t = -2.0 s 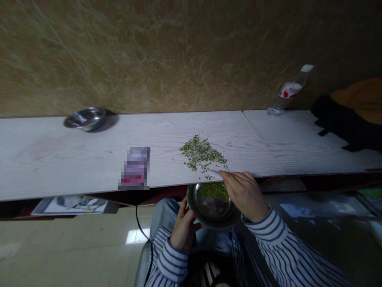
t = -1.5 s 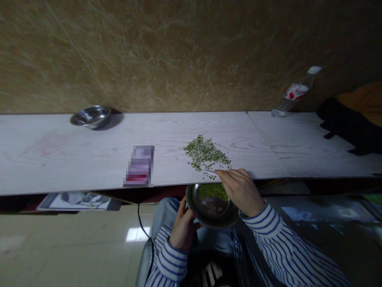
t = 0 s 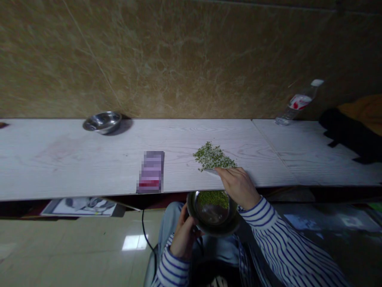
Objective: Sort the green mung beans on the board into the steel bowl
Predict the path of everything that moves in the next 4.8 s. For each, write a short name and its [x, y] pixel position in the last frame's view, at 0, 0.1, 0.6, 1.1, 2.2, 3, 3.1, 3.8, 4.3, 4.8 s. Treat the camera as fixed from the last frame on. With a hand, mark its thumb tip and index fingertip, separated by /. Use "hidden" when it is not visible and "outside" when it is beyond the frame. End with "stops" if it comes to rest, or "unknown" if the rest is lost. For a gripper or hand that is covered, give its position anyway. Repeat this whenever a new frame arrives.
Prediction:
steel bowl with mung beans: [213, 212] [212, 212] [214, 210] [215, 210] [212, 211] [199, 211] [199, 211] [205, 212] [208, 212] [215, 215]
small clear plastic scraper: [212, 171] [212, 169] [216, 166] [215, 170] [210, 178] [198, 180] [198, 183] [202, 190] [213, 180] [223, 180]
left hand: [198, 217]/[192, 201] [197, 216]/[191, 201] [199, 214]/[193, 199] [200, 215]/[195, 199] [196, 217]/[191, 201] [185, 218]/[180, 201] [183, 219]/[179, 201] [189, 221]/[185, 204] [192, 221]/[188, 204] [199, 220]/[193, 205]
right hand: [221, 175]/[214, 171] [223, 172]/[216, 168] [225, 169]/[217, 165] [225, 175]/[216, 170] [219, 183]/[213, 177] [208, 184]/[199, 180] [209, 188]/[200, 184] [215, 192]/[205, 189] [225, 185]/[216, 180] [233, 186]/[226, 181]

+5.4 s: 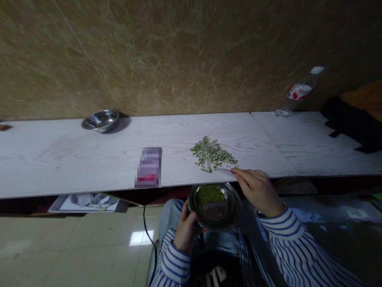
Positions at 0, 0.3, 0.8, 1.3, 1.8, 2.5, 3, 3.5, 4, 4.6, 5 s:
steel bowl with mung beans: [214, 206] [213, 205] [211, 205] [211, 204] [207, 205] [219, 207] [218, 204] [221, 202] [223, 202] [227, 203] [229, 203]
small clear plastic scraper: [226, 171] [222, 173] [210, 163] [215, 154] [223, 155] [255, 161] [244, 171] [226, 159] [234, 140] [237, 150] [238, 158]
left hand: [198, 213]/[192, 198] [198, 211]/[190, 197] [195, 208]/[188, 195] [195, 208]/[188, 194] [191, 210]/[186, 197] [203, 213]/[197, 198] [202, 208]/[195, 193] [206, 203]/[197, 191] [207, 204]/[199, 190] [212, 206]/[203, 192] [215, 207]/[205, 192]
right hand: [237, 177]/[230, 172] [232, 177]/[225, 173] [218, 165]/[212, 161] [223, 155]/[218, 151] [231, 158]/[226, 153] [264, 166]/[260, 156] [254, 171]/[246, 169] [233, 156]/[226, 156] [241, 140]/[235, 137] [244, 151]/[238, 147] [246, 159]/[240, 154]

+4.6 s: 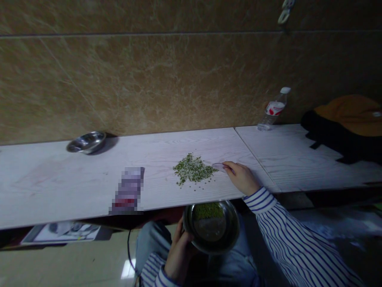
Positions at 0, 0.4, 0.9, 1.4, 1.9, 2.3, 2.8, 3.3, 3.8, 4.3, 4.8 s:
small clear plastic scraper: [220, 167] [220, 175] [229, 181] [217, 187] [215, 183] [212, 183] [205, 184] stops
left hand: [193, 231]/[187, 214] [195, 232]/[188, 214] [197, 232]/[191, 213] [198, 231]/[192, 213] [197, 233]/[192, 213] [193, 233]/[188, 212] [188, 234]/[183, 213] stops
right hand: [226, 168]/[221, 164] [227, 176]/[222, 171] [237, 186]/[231, 180] [225, 193]/[219, 186] [223, 187]/[217, 180] [220, 186]/[213, 181] [213, 186]/[206, 182] stops

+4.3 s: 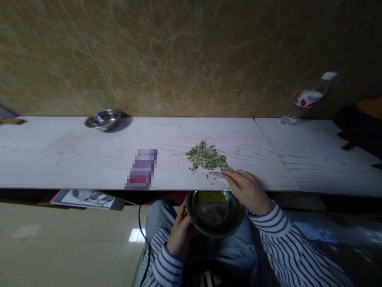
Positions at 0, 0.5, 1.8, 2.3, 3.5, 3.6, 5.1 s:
steel bowl with mung beans: [214, 213] [214, 213] [216, 212] [214, 212] [200, 212] stops
small clear plastic scraper: [218, 175] [216, 173] [220, 171] [218, 194] [196, 164] [199, 162] [203, 148]
left hand: [195, 218]/[190, 198] [195, 217]/[190, 198] [198, 217]/[193, 196] [196, 214]/[192, 195] [184, 213]/[182, 195] [185, 213]/[183, 196] [182, 217]/[180, 197]
right hand: [228, 177]/[221, 173] [226, 176]/[218, 171] [230, 174]/[223, 170] [229, 194]/[221, 193] [201, 168]/[198, 161] [204, 167]/[202, 160] [207, 146]/[203, 146]

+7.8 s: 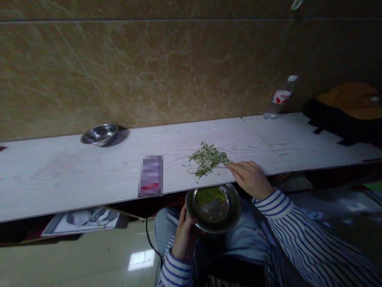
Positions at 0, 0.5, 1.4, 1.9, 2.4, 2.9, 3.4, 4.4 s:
small clear plastic scraper: [223, 166] [226, 173] [221, 174] [221, 173] [221, 170] [213, 175] [213, 175] [216, 178]
right hand: [233, 170]/[226, 168] [238, 175]/[231, 173] [232, 177]/[225, 175] [231, 175]/[224, 173] [232, 172]/[225, 169] [225, 176]/[217, 174] [224, 176]/[217, 174] [227, 180]/[220, 177]

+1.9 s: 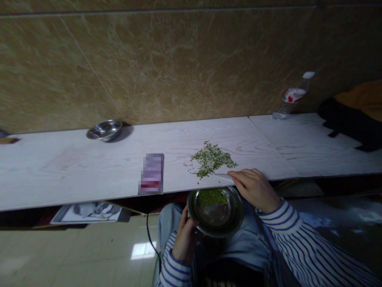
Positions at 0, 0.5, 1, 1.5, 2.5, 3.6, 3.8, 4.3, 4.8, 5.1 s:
small clear plastic scraper: [223, 175] [224, 172] [215, 176] [215, 177] [218, 180] [210, 177] [209, 180] [206, 180] [203, 183] [206, 188]
right hand: [234, 178]/[227, 175] [235, 174]/[228, 171] [228, 179]/[220, 176] [227, 179]/[219, 176] [230, 183]/[222, 179] [222, 181]/[214, 177] [221, 182]/[213, 179] [217, 184]/[209, 180] [215, 186]/[207, 183] [218, 191]/[209, 187]

